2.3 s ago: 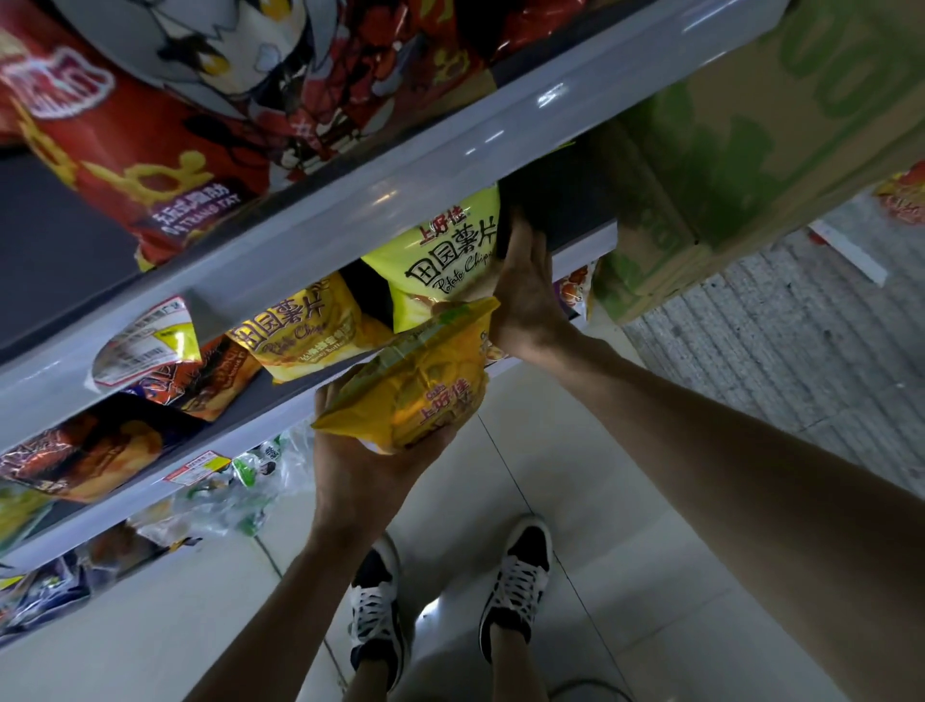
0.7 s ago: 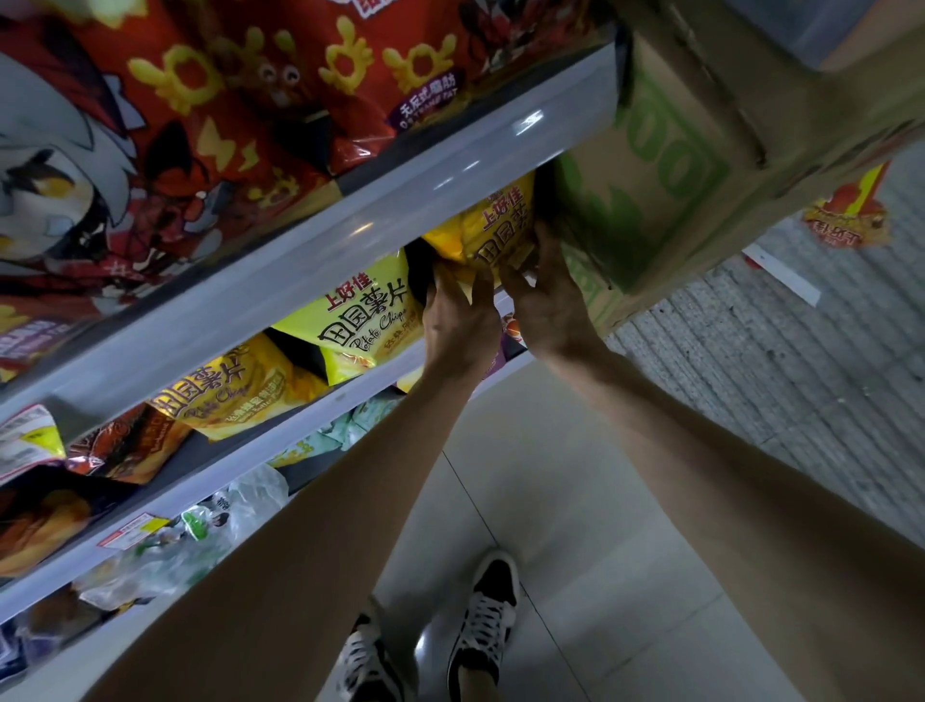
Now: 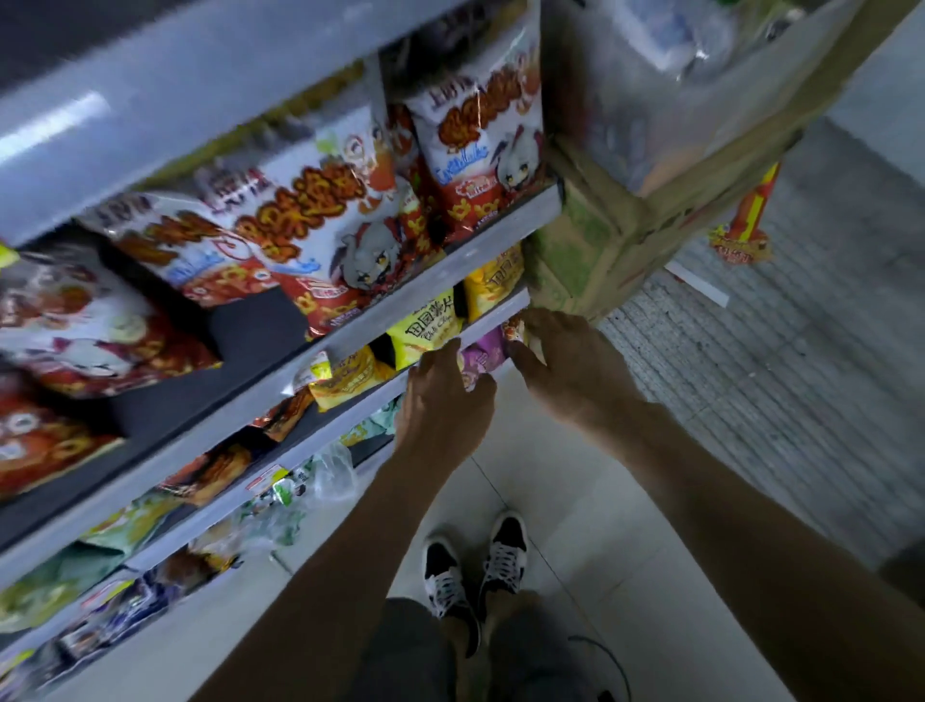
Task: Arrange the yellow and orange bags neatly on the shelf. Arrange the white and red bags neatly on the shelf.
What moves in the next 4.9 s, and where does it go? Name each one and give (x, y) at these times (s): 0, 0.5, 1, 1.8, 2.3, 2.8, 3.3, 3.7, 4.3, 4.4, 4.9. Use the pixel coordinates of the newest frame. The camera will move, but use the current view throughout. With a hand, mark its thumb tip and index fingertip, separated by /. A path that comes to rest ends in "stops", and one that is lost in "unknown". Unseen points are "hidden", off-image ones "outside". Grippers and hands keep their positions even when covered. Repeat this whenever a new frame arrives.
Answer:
white and red crab snack bag: hidden outside outside outside outside outside outside (94, 396) (91, 403) (91, 407) (61, 418)
white and red crab snack bag: (43, 434) (43, 434) (43, 434) (43, 434) (24, 432) (3, 430) (140, 342) (217, 304) (200, 327) (198, 331) (180, 336)
left hand: (484, 371)/(458, 334) (371, 355)/(311, 317) (230, 443)/(135, 433) outside unknown
right hand: (515, 342)/(524, 321) (477, 288)/(494, 238) (299, 411)/(312, 357) (53, 381)/(150, 294) unknown

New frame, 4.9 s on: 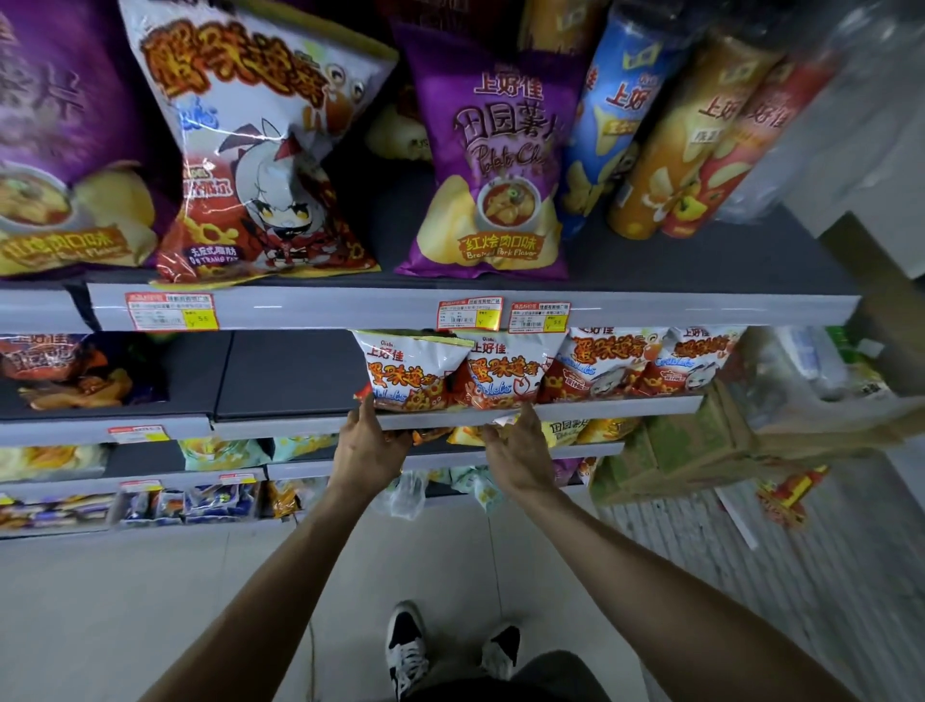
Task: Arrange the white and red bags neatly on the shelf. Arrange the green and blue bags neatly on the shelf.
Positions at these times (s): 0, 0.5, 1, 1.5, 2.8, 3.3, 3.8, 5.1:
navy and orange snack bag: (75, 371) (75, 371) (75, 371) (75, 371) (75, 371) (66, 363) (84, 355) outside
left hand: (413, 432)/(390, 396) (419, 426)/(383, 376) (346, 477)/(315, 435) (58, 539)/(52, 499) outside outside outside outside
right hand: (484, 423)/(527, 398) (490, 421)/(514, 383) (396, 458)/(407, 433) (134, 495)/(170, 445) outside/(82, 397) outside/(85, 364) outside/(130, 354) outside

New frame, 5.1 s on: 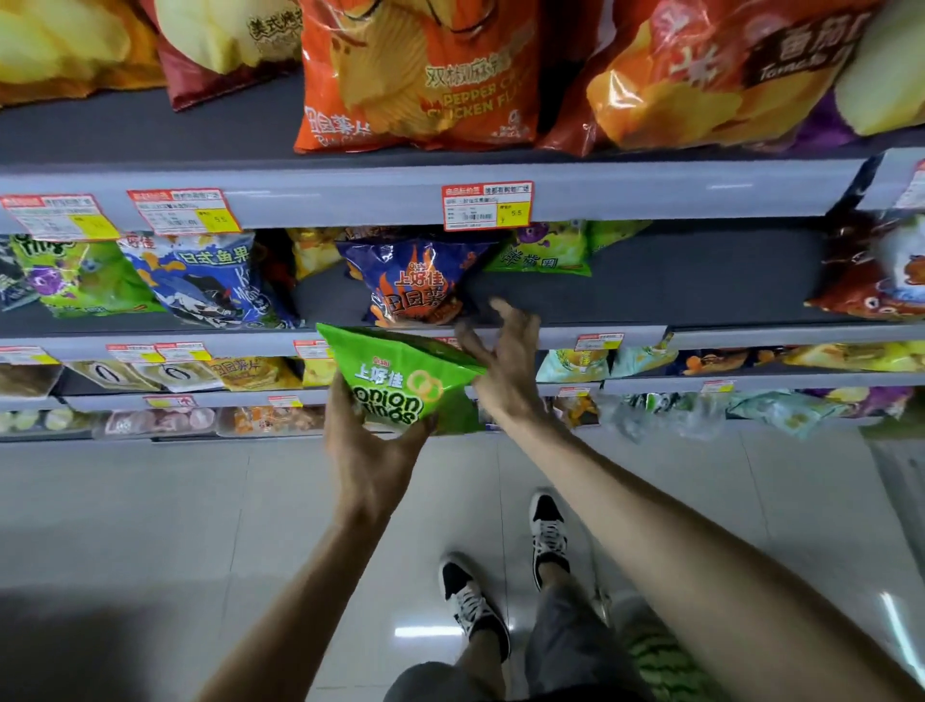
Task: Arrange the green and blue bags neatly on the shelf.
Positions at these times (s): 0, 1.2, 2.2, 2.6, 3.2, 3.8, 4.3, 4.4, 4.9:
green onion rings bag: (402, 381) (573, 281) stops
green onion rings bag with purple mark: (79, 275) (79, 275) (79, 275) (79, 275) (85, 269) (4, 270) outside outside (3, 343)
blue and white fish snack bag: (214, 281) (214, 281) (214, 281) (214, 281) (203, 280) (180, 281) (57, 281) (58, 282) (47, 281)
left hand: (439, 413)/(367, 364) (575, 332)/(534, 278) (167, 422)/(176, 386) (58, 387)/(46, 364) (89, 274)/(55, 255) (29, 286)/outside outside outside (26, 392)/outside
right hand: (453, 327)/(490, 305) (626, 290)/(626, 283) (258, 398)/(298, 364) (198, 351)/(247, 286) (171, 299)/(258, 265) (233, 311)/(218, 306) (109, 291)/(122, 290) (105, 285)/(126, 289) (114, 370)/(113, 361)

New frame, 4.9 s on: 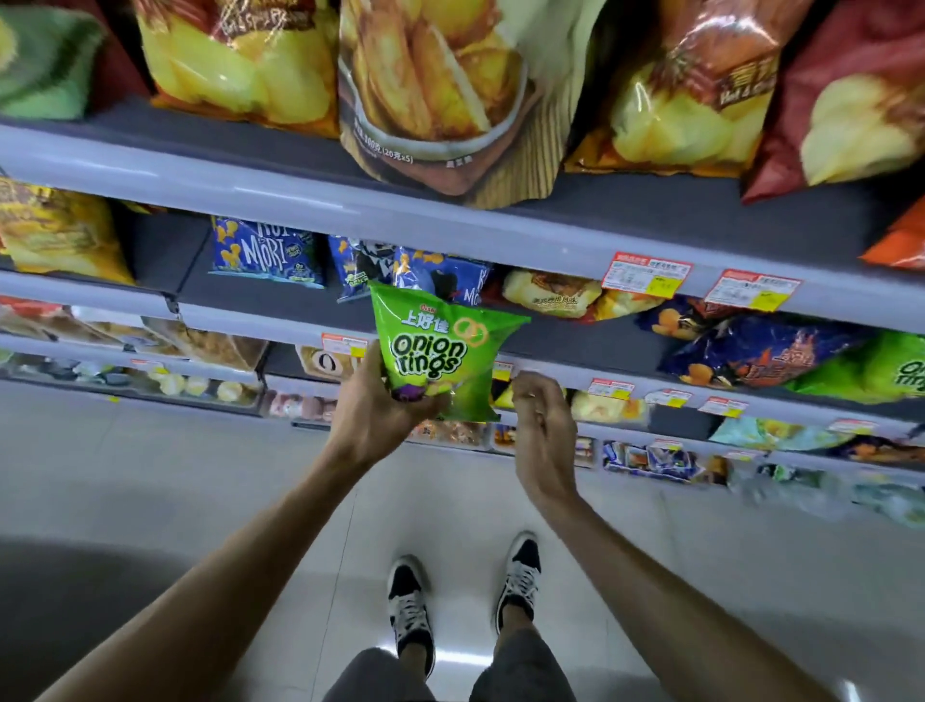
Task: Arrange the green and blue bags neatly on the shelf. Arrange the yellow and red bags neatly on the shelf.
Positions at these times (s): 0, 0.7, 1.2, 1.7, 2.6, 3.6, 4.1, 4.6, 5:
green onion rings bag with purple mark: (438, 352) (559, 313) (566, 326) (563, 325) (563, 325) (563, 325) (563, 325) hidden hidden
left hand: (449, 400)/(411, 359) (561, 350)/(534, 295) (559, 348)/(533, 317) (531, 369)/(511, 323) (344, 430)/(336, 398) outside outside outside outside
right hand: (522, 393)/(515, 383) (582, 348)/(609, 309) (586, 362)/(601, 344) (584, 383)/(605, 363) (430, 398)/(444, 365) outside/(44, 401) outside/(17, 297) (1, 302)/(67, 267) outside/(71, 236)

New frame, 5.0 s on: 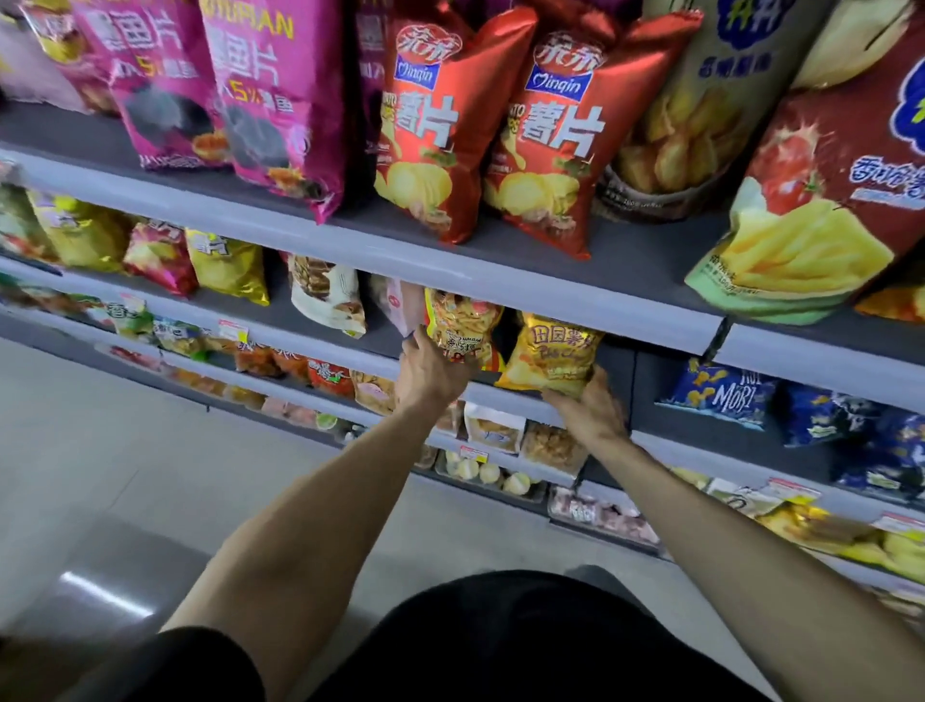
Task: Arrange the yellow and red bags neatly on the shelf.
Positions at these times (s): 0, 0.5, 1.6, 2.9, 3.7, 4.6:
yellow and red striped snack bag: (462, 327) (464, 320) (404, 367) (564, 368) stops
golden yellow potato chip bag: (551, 355) (551, 356) (473, 329) (465, 339) stops
left hand: (480, 359)/(423, 330) (496, 335)/(424, 301) (427, 391)/(382, 362) (577, 380)/(535, 351) (238, 421)/(228, 408) (146, 316)/(139, 302)
right hand: (544, 388)/(583, 370) (535, 373)/(587, 357) (460, 351)/(493, 333) (578, 422)/(574, 394) (286, 404)/(306, 382) (188, 317)/(211, 308)

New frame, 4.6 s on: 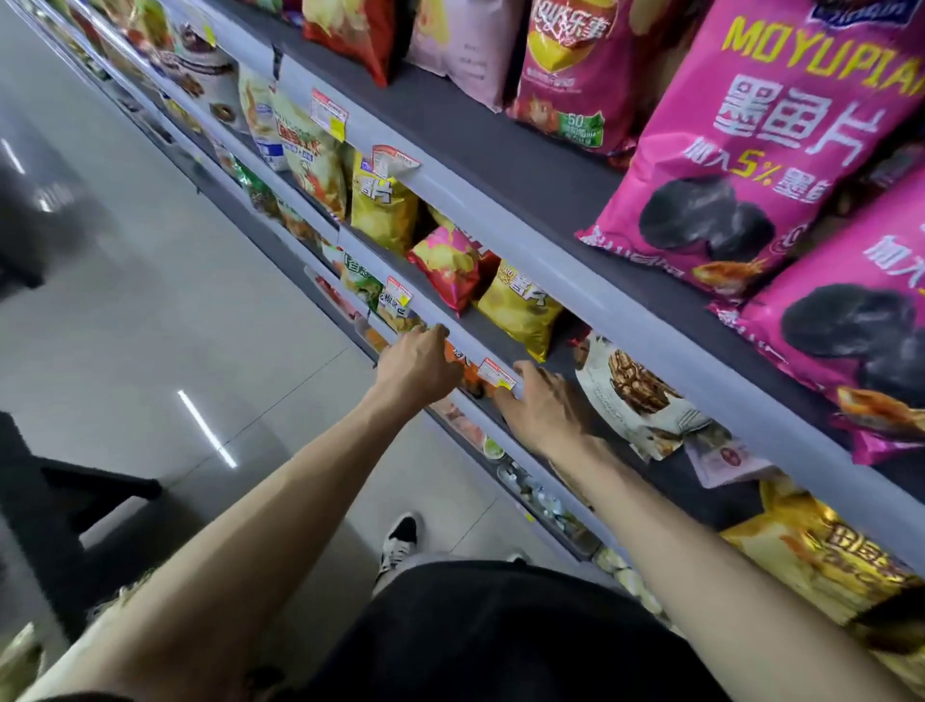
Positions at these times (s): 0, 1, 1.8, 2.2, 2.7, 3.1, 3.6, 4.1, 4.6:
pink-red Qinqin chip bag: (452, 263) (464, 254) (437, 250) (353, 239) (389, 260) (487, 293) (519, 305) (510, 305) (498, 289)
yellow Qinqin chip bag: (520, 307) (518, 302) (542, 324) (474, 272) (466, 251) (453, 263) stops
left hand: (454, 363)/(442, 334) (474, 277)/(438, 222) (437, 269)/(410, 214) (358, 277)/(320, 227) (387, 300)/(355, 248) (478, 323)/(456, 261) (507, 315)/(503, 270) (468, 336)/(481, 301) (428, 294)/(438, 274)
right hand: (501, 388)/(515, 374) (493, 294)/(559, 315) (506, 319)/(562, 326) (444, 279)/(498, 280) (450, 269)/(483, 272) (515, 329)/(505, 337) (522, 298)/(540, 314) (499, 316)/(530, 318) (448, 304)/(468, 299)

